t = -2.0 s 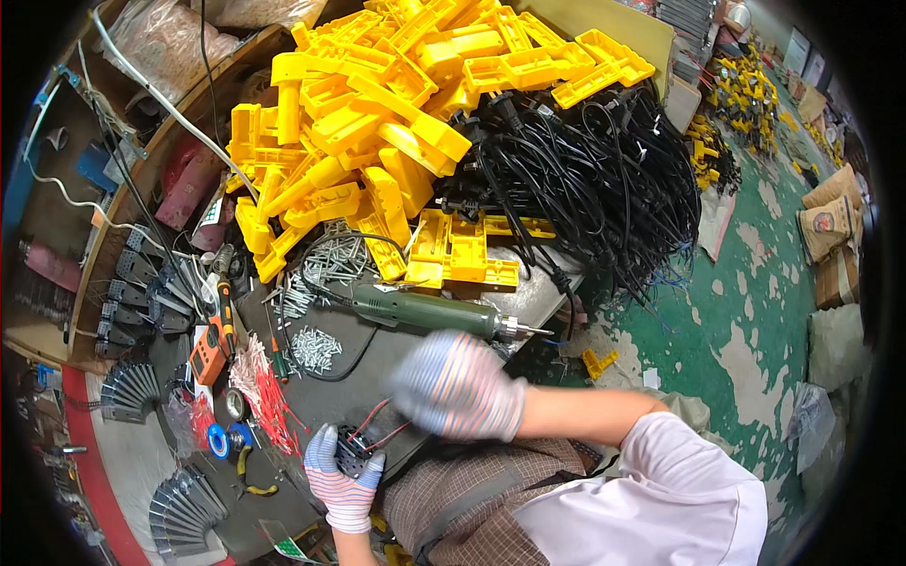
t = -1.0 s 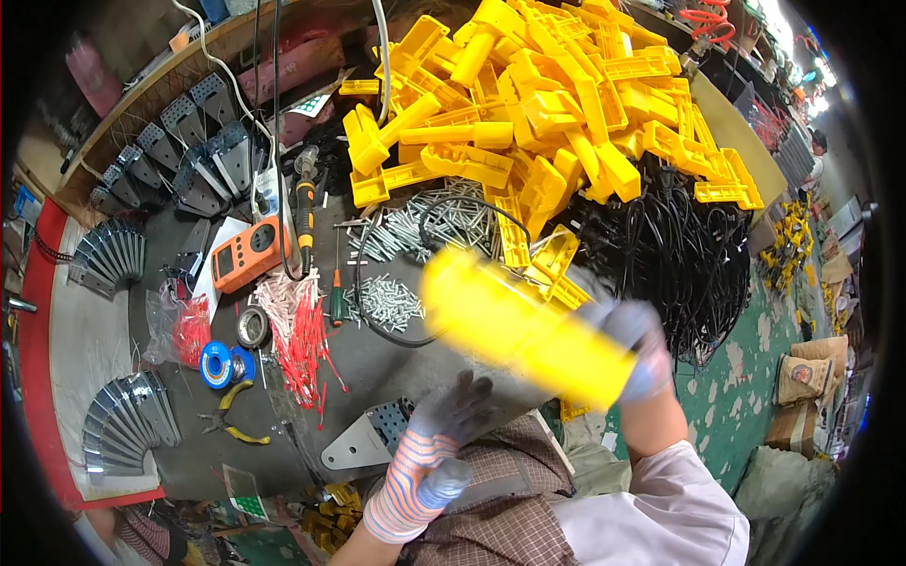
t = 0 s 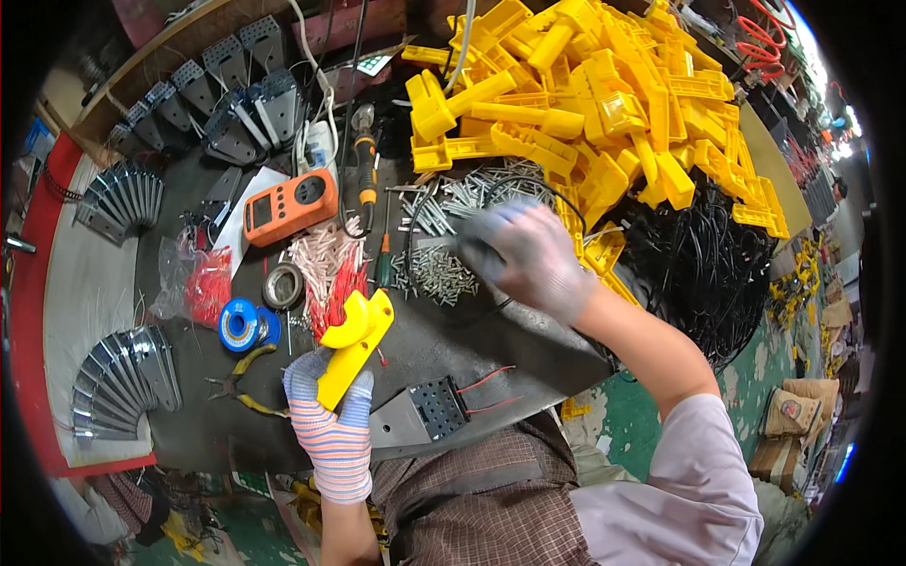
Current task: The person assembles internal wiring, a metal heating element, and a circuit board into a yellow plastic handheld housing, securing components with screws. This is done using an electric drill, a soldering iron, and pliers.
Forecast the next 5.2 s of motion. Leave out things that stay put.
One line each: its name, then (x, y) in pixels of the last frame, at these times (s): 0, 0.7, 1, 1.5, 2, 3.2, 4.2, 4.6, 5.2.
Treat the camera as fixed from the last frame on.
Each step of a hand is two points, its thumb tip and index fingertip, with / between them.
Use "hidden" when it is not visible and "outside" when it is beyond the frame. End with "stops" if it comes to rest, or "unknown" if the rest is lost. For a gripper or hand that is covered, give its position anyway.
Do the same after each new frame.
yellow plastic handle housing: (354, 340) (389, 376) (360, 367) (359, 347) (410, 347) (496, 359) (487, 373) stops
green electric drill: (578, 299) (578, 299) (578, 299) (578, 299) (578, 299) (578, 299) (562, 282) (698, 266) (639, 333)
left hand: (364, 376)/(330, 355) (392, 407)/(349, 380) (372, 411)/(330, 392) (369, 398)/(328, 381) (424, 398)/(374, 381) (477, 427)/(438, 373) (467, 421)/(442, 376) stops
right hand: (472, 253)/(472, 242) (447, 371)/(457, 342) (444, 275)/(455, 252) (475, 200)/(473, 193) (441, 375)/(443, 352) (512, 388)/(505, 356) (587, 333)/(587, 281) (708, 271)/(676, 223) (686, 297)/(658, 272)

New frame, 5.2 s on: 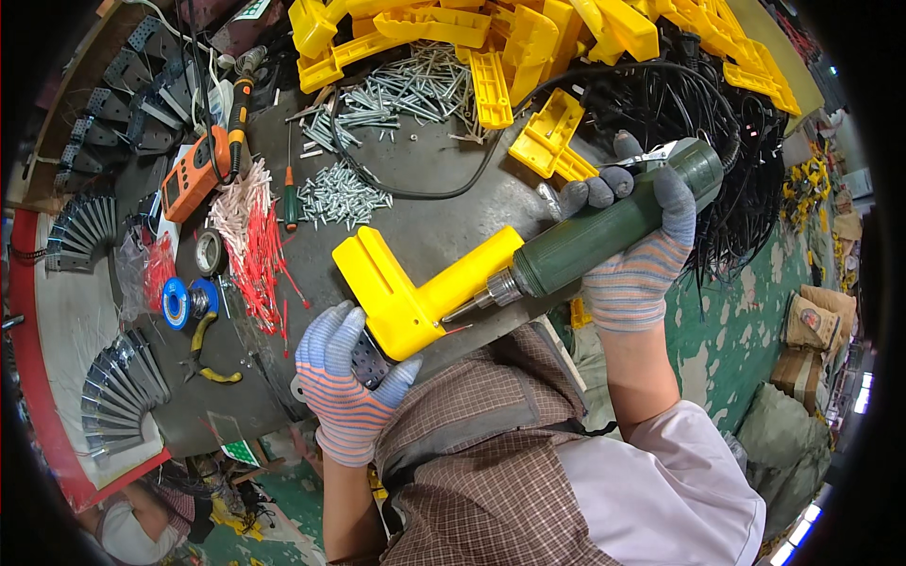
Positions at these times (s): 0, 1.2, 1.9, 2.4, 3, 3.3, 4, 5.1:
metal heating element with red wires: (365, 362) (362, 357) (359, 345) (358, 344) (354, 344) (352, 342) (359, 353) (338, 367)
green electric drill: (609, 226) (592, 233) (590, 239) (589, 241) (589, 238) (589, 239) (585, 202) (570, 203)
left hand: (411, 359)/(360, 314) (243, 295)/(234, 287) (383, 367)/(369, 369) (397, 367)/(379, 373) (396, 365)/(380, 371) (388, 366)/(377, 362) (348, 337)/(319, 304) (232, 300)/(220, 286)
right hand: (669, 172)/(624, 141) (660, 175)/(613, 144) (661, 179)/(609, 143) (664, 184)/(617, 154) (664, 184)/(614, 152) (660, 180)/(615, 152) (656, 144)/(605, 112) (621, 136)/(581, 118)

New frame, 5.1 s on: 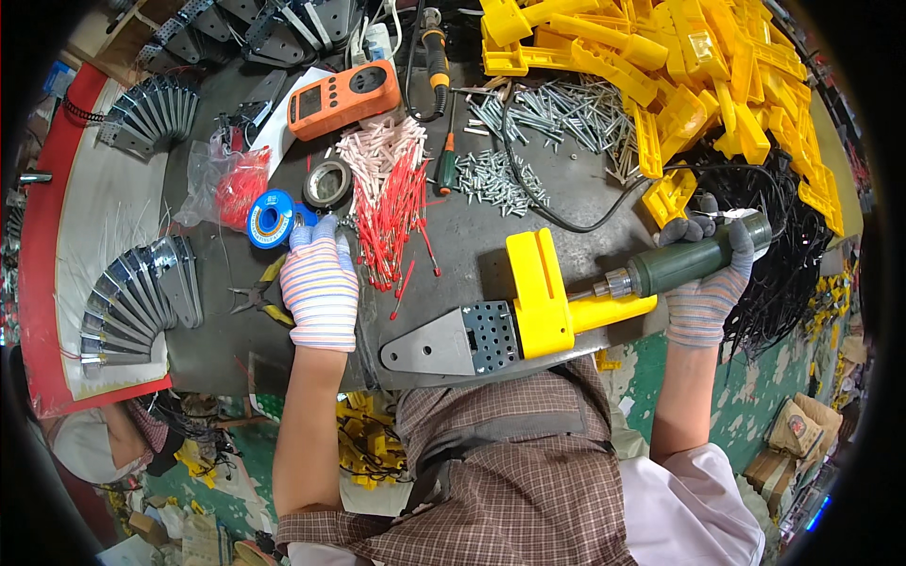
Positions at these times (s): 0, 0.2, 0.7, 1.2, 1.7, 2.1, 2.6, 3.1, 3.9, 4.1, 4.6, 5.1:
yellow plastic handle housing: (552, 301) (552, 301) (552, 301) (552, 301) (552, 301) (552, 301) (547, 300) (540, 262) (536, 352) (535, 345) (579, 325) (530, 331)
metal heating element with red wires: (453, 341) (453, 341) (453, 341) (478, 334) (481, 334) (482, 335) (483, 331) (436, 322) (416, 345) (435, 346) (492, 337) (456, 346)
green electric drill: (689, 259) (692, 264) (684, 263) (686, 266) (689, 268) (687, 269) (708, 261) (702, 199) (703, 227) stops
left hand: (335, 237)/(325, 219) (347, 245)/(343, 232) (356, 254)/(346, 249) (487, 327)/(473, 320) (488, 329)/(480, 323) (489, 331)/(484, 317) (486, 334)/(477, 311) (409, 325)/(405, 297) (514, 362)/(513, 345) (511, 388)/(520, 373) (551, 385)/(550, 378) (477, 370)/(434, 307)
right hand: (736, 224)/(709, 199) (738, 228)/(713, 204) (735, 228)/(713, 207) (741, 232)/(710, 206) (742, 241)/(719, 215) (739, 243)/(719, 222) (759, 232)/(733, 198) (699, 232)/(721, 181) (540, 312)/(551, 296) (532, 298)/(542, 287) (801, 252)/(804, 249) (796, 250)/(803, 255)

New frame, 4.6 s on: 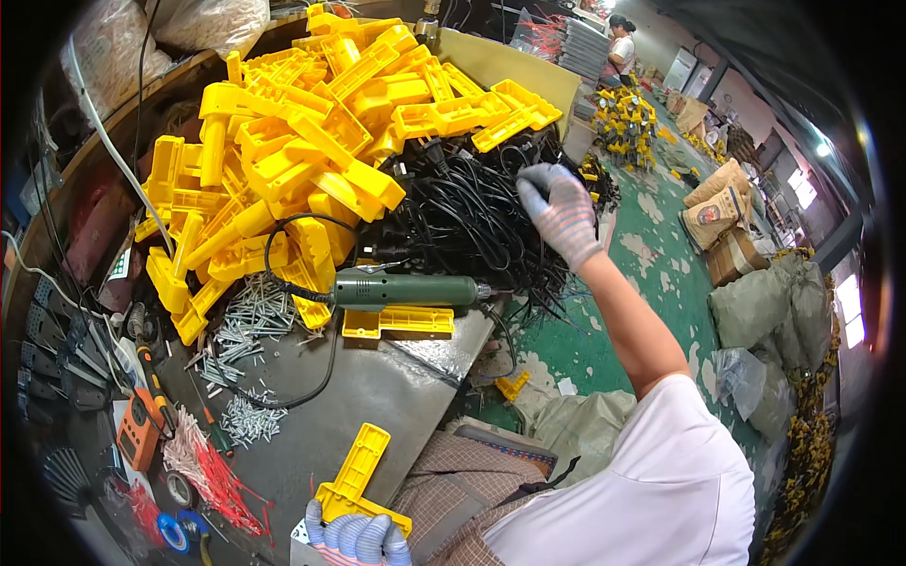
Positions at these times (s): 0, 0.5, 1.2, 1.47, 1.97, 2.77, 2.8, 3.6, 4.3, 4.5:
yellow plastic handle housing: (357, 484) (361, 491) (314, 503) stops
black power cord with plug: hidden hidden (369, 398) (361, 371) (372, 396) (344, 403) (347, 401) (362, 392) (352, 405) (351, 406)
left hand: (388, 526)/(383, 522) (356, 541)/(293, 527) outside (335, 533)/(334, 518) (347, 535)/(351, 522) (250, 513)/(242, 507) (235, 504)/(224, 499) (228, 501)/(214, 481) (309, 530)/(289, 534) (316, 527)/(298, 529)
right hand: (521, 185)/(525, 176) (522, 183)/(535, 174) (378, 320)/(319, 387) (370, 369)/(366, 338) (324, 507)/(325, 513) (333, 504)/(339, 503) (332, 496)/(340, 496) (333, 479)/(337, 480) (329, 508)/(326, 498) (321, 510)/(321, 503)

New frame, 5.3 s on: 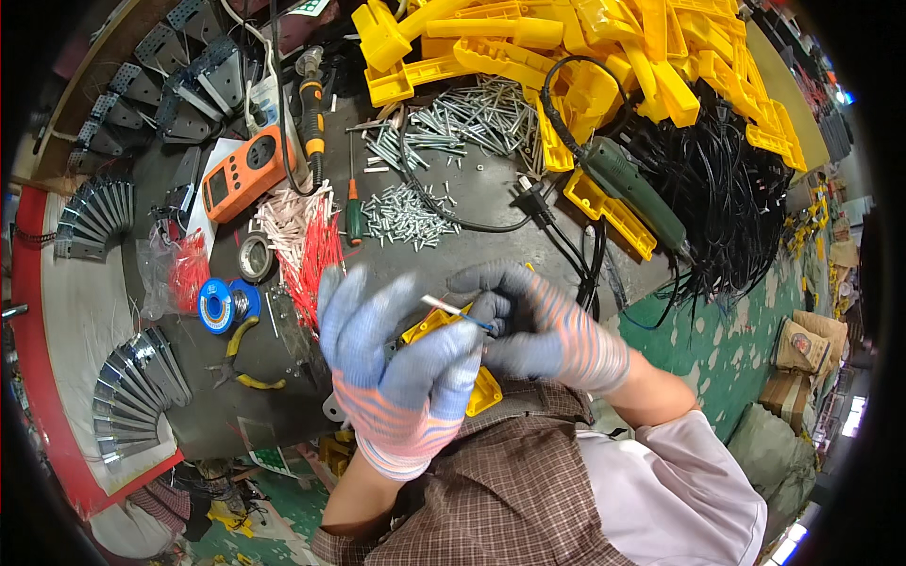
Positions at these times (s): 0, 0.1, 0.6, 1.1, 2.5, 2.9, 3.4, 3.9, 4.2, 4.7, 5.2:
white insulating sleeve: (442, 304) (463, 285) (484, 296) (475, 314) (470, 329) (473, 328) (467, 329) (470, 307) (470, 328) (450, 338) (453, 313)
white insulating sleeve: hidden hidden hidden hidden hidden (426, 352) (427, 352) (442, 356) (438, 349) (444, 346) (451, 343)
left hand: (468, 344)/(452, 332) (479, 362)/(461, 357) (342, 332)/(338, 321) (438, 348)/(428, 325) (428, 362)/(416, 358) (423, 362)/(410, 361) (427, 362)/(413, 362) (438, 371)/(429, 366) (434, 362)/(425, 361) (465, 370)/(455, 365) (422, 354)/(415, 329)
right hand: (470, 341)/(453, 291) (487, 315)/(458, 306) (466, 333)/(463, 328) (458, 345)/(453, 335) (466, 355)/(474, 347) (468, 353)/(474, 349) (465, 357)/(466, 355) (473, 342)/(476, 339) (477, 353)/(490, 343) (482, 356)/(470, 343) (479, 343)/(470, 323)

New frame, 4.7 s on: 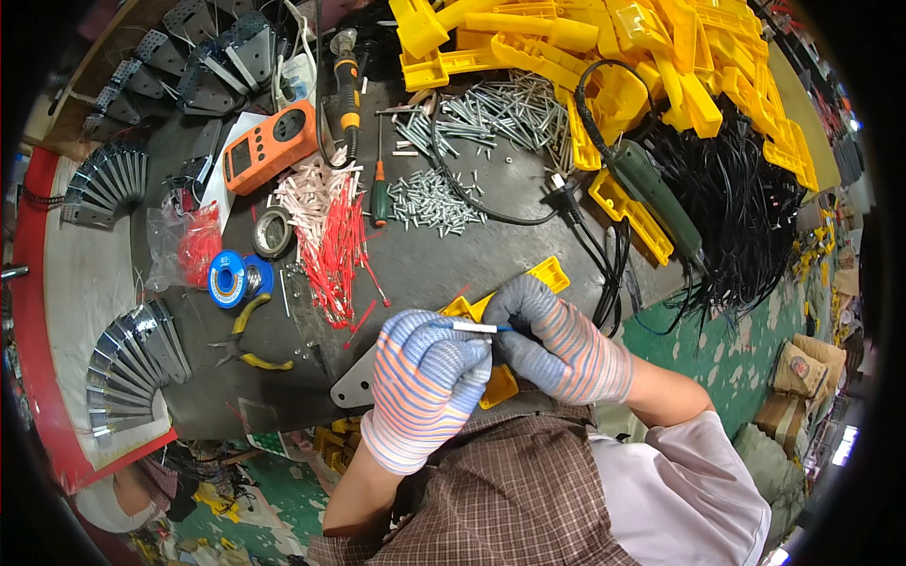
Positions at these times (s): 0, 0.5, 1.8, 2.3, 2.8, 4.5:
black power cord with plug: (612, 272) (613, 274) (610, 287) (615, 289) (615, 293) (605, 329)
white insulating sleeve: (474, 327) (480, 301) hidden hidden hidden hidden
left hand: (485, 361)/(478, 354) (448, 339)/(441, 314) (469, 347)/(457, 342) (449, 369)/(445, 348) (547, 364)/(542, 354) (542, 413)/(542, 401)
right hand: (506, 346)/(494, 333) (505, 332)/(496, 313) (484, 363)/(476, 354) (491, 385)/(480, 378) (570, 348)/(565, 324) (818, 251)/(806, 262)

